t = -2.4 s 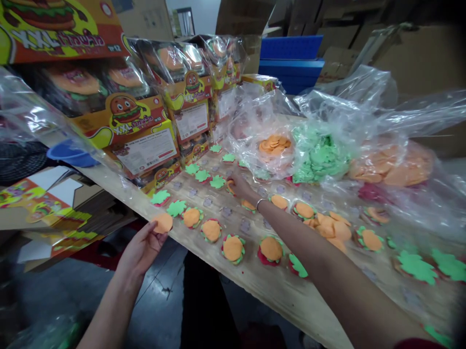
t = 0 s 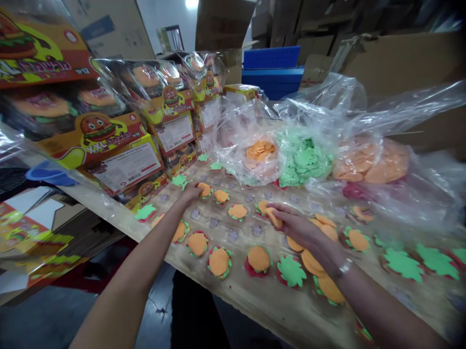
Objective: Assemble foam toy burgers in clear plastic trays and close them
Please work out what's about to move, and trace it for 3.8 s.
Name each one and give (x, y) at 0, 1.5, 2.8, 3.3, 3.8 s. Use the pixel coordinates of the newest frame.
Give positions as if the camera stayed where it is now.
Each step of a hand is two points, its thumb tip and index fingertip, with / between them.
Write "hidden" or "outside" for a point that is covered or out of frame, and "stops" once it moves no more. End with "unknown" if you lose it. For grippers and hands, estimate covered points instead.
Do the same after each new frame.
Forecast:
orange foam disc: (275, 217) (252, 164) (250, 178) stops
orange foam disc: hidden hidden (283, 205) (258, 183) (241, 167)
left hand: (204, 190)/(204, 188) (250, 149)/(251, 145) (277, 203)/(275, 201) unknown
right hand: (274, 210)/(269, 207) (252, 176)/(248, 172) (327, 220)/(332, 224) (326, 220)/(328, 219) (331, 211)/(335, 212)

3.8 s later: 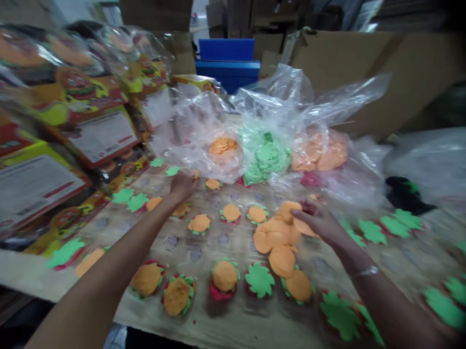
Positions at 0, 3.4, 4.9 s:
right hand: (291, 212)/(295, 210) (307, 235)/(302, 238) (285, 253)/(289, 248)

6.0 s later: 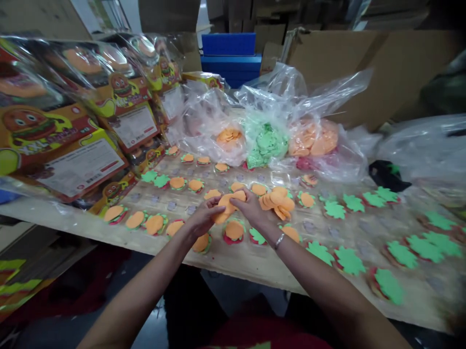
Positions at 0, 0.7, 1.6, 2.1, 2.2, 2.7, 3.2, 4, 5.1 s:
orange foam disc: (237, 198) (158, 182) (162, 178) stops
orange foam disc: (224, 207) (99, 246) (146, 175) (162, 174) stops
orange foam disc: hidden hidden (215, 185) (324, 213) (353, 227) (298, 243) (257, 228) (262, 228) (262, 228)
orange foam disc: hidden hidden hidden hidden hidden hidden hidden (326, 195) (333, 204)
left hand: (227, 209)/(226, 199) (100, 245)/(97, 233) (149, 177)/(150, 170) (176, 176)/(172, 169) (208, 192)/(206, 188) (258, 218)/(260, 215) (259, 236)/(262, 222) (276, 200)/(270, 190) (275, 195)/(273, 187)
right hand: (231, 200)/(233, 197) (160, 180)/(158, 177) (205, 189)/(208, 188) (322, 210)/(318, 208) (350, 223)/(346, 220) (306, 248)/(297, 236) (267, 229)/(263, 225) (327, 197)/(325, 191) (283, 190)/(286, 187)

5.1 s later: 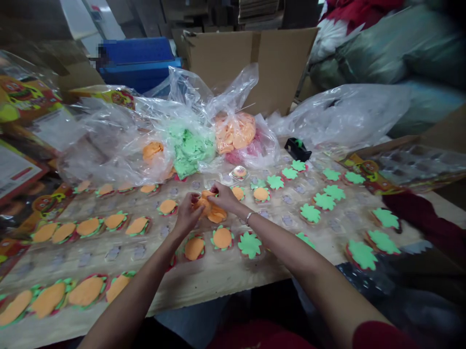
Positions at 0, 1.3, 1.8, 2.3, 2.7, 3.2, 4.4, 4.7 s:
orange foam disc: hidden (213, 199) (252, 186) (274, 179) (278, 181) stops
bunch of orange foam discs: (205, 204) (201, 205) (200, 206) (199, 207) (197, 209) (195, 207) (274, 304) (263, 304)
left hand: (202, 206)/(199, 198) (198, 192)/(201, 192) unknown
right hand: (210, 197)/(212, 194) (214, 195)/(217, 197) (252, 187)/(250, 183) (277, 181)/(274, 174) (235, 192)/(233, 192) (206, 208)/(204, 203) (295, 279)/(294, 270) (285, 288)/(284, 288)

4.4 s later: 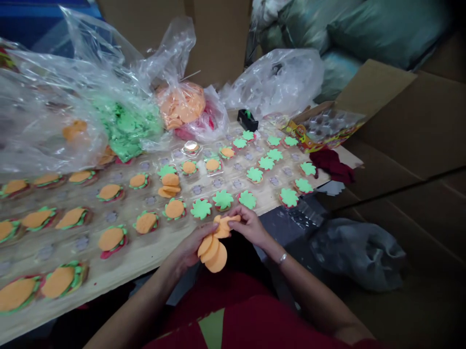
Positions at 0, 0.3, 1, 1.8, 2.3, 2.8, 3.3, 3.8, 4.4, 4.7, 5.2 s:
bunch of orange foam discs: (213, 248) (204, 250) (195, 238) (186, 251) (183, 235) (196, 221) (218, 229) (200, 213) (221, 213) (219, 224) (222, 220)
orange foam disc: hidden hidden hidden hidden hidden hidden hidden (237, 220) (247, 202) stops
orange foam disc: hidden hidden hidden hidden hidden hidden hidden hidden hidden (268, 197) (285, 193)
left hand: (221, 226)/(225, 227) (209, 222)/(213, 227) (194, 218)/(197, 221) (190, 227)/(190, 226) (180, 215)/(182, 214) unknown
right hand: (229, 225)/(230, 219) (220, 233)/(219, 234) (223, 201)/(218, 192) (201, 212)/(197, 207) (191, 224)/(191, 220) (210, 229)/(205, 216) (232, 223)/(228, 220) (238, 213)/(237, 213) (240, 203)/(239, 197) (269, 196)/(268, 193) (293, 194)/(291, 186)

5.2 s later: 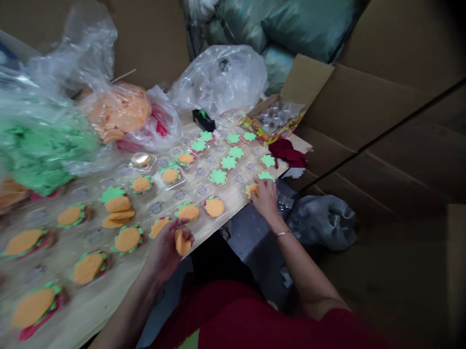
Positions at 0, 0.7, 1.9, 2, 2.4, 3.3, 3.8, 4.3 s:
small stack of orange foam discs: (119, 211) (119, 211) hidden hidden (119, 209) (173, 188) (157, 199) (167, 184)
orange foam disc: hidden hidden (122, 206) (126, 203) (202, 181) (227, 162) stops
left hand: (184, 220)/(190, 222) (170, 217)/(178, 214) unknown
right hand: (257, 191)/(255, 183) (219, 175)/(217, 174) (126, 200)/(124, 202) (128, 196)/(125, 199) (200, 182)/(201, 179) (199, 171)/(198, 171) (198, 145)/(196, 142) (167, 174)/(168, 175)

